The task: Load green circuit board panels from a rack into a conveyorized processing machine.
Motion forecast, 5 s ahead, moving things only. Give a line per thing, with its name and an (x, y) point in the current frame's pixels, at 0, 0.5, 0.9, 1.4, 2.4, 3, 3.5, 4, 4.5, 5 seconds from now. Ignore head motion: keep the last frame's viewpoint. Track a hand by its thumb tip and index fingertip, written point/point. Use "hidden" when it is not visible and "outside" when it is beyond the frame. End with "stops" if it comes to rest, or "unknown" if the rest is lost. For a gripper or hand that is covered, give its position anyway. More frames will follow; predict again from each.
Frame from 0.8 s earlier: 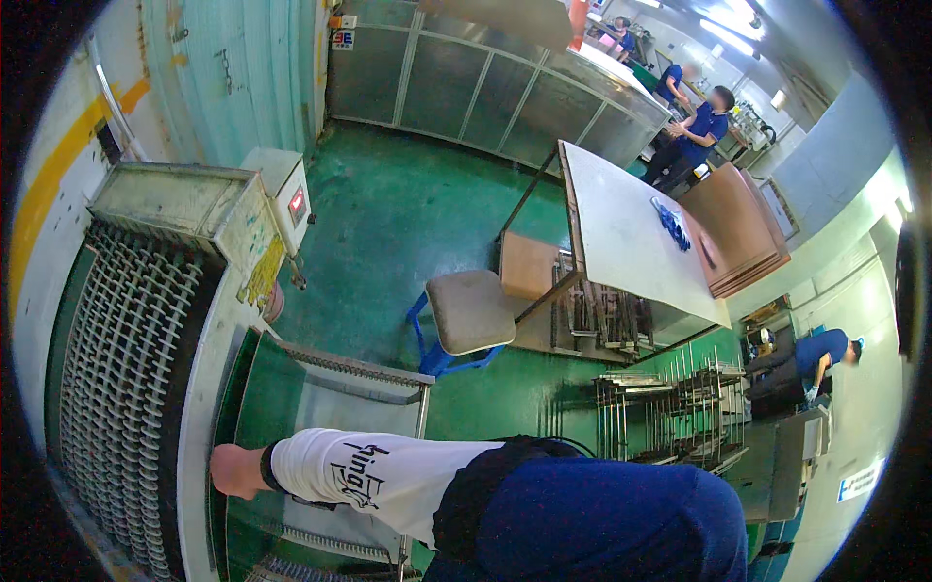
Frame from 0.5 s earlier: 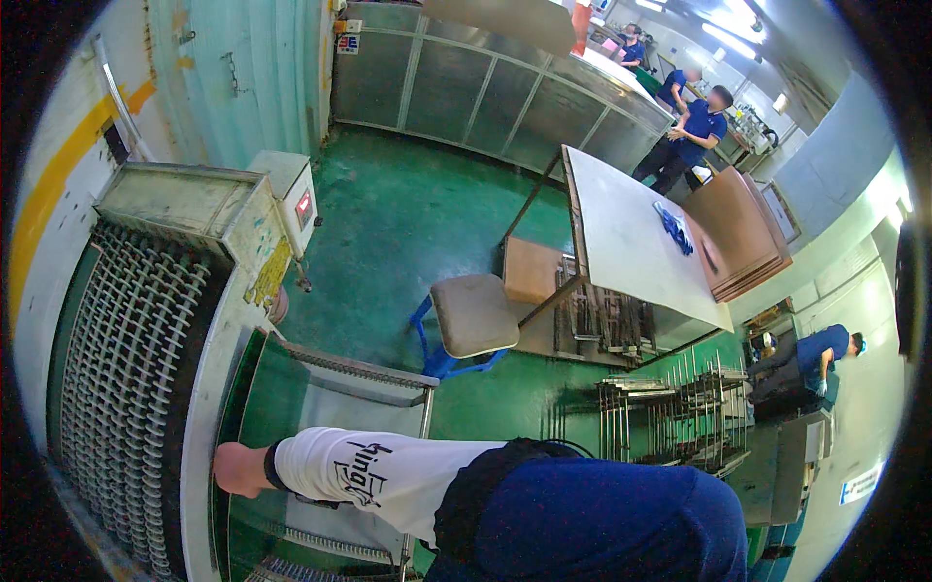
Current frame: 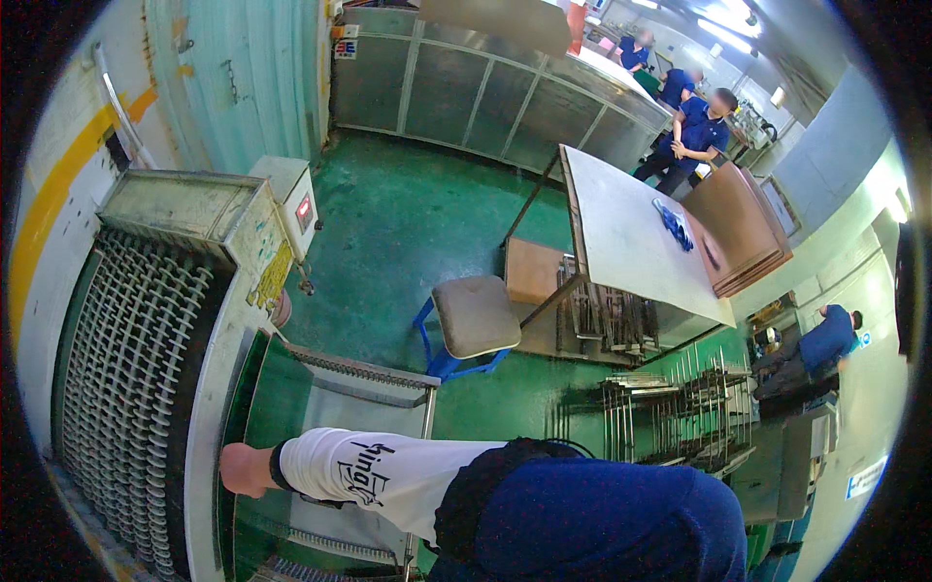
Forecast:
green circuit board panel: (268, 434) (262, 438) (268, 433) (260, 434) (269, 485) (275, 483) (265, 480) (206, 515) (154, 444) (109, 395)
left hand: outside outside outside outside (383, 578)/(357, 578) (358, 577)/outside (354, 579)/outside (356, 576)/outside (363, 574)/outside (365, 574)/outside
right hand: (256, 490)/(248, 484) (256, 490)/(250, 489) (261, 487)/(251, 484) (260, 483)/(255, 481) (259, 478)/(255, 475) (268, 471)/(263, 469) (259, 467)/(254, 465) (201, 454)/(190, 424) (186, 376)/(181, 370) (130, 380)/(136, 391)

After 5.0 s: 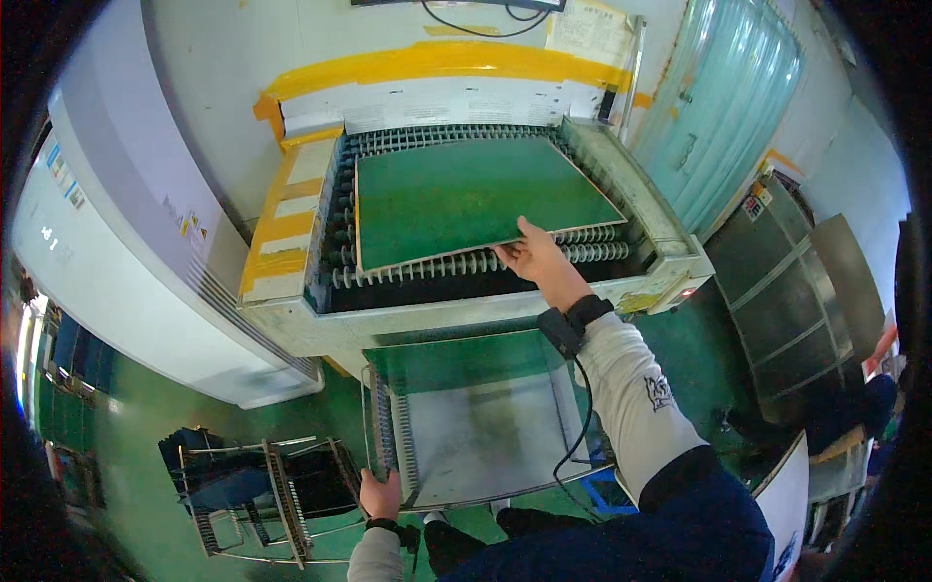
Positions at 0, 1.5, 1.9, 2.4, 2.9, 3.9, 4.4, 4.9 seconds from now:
green circuit board panel: (473, 196) (462, 153) stops
green circuit board panel: (463, 361) (463, 361) (475, 367) (479, 363) (477, 366) (505, 348) (559, 224) (480, 283)
left hand: (392, 473)/(374, 476) (389, 474)/(371, 477) (383, 473)/(364, 470) (384, 468)/(356, 463) (386, 469)/(361, 463) (356, 479)/(366, 461) (390, 467)/(373, 460) (390, 471)/(372, 474)
right hand: (513, 218)/(505, 226) (473, 346)/(469, 331) (475, 358)/(478, 354) (471, 347)/(467, 343) (470, 349)/(467, 347) (486, 341)/(484, 335) (652, 272)/(639, 266) (566, 328)/(563, 324)

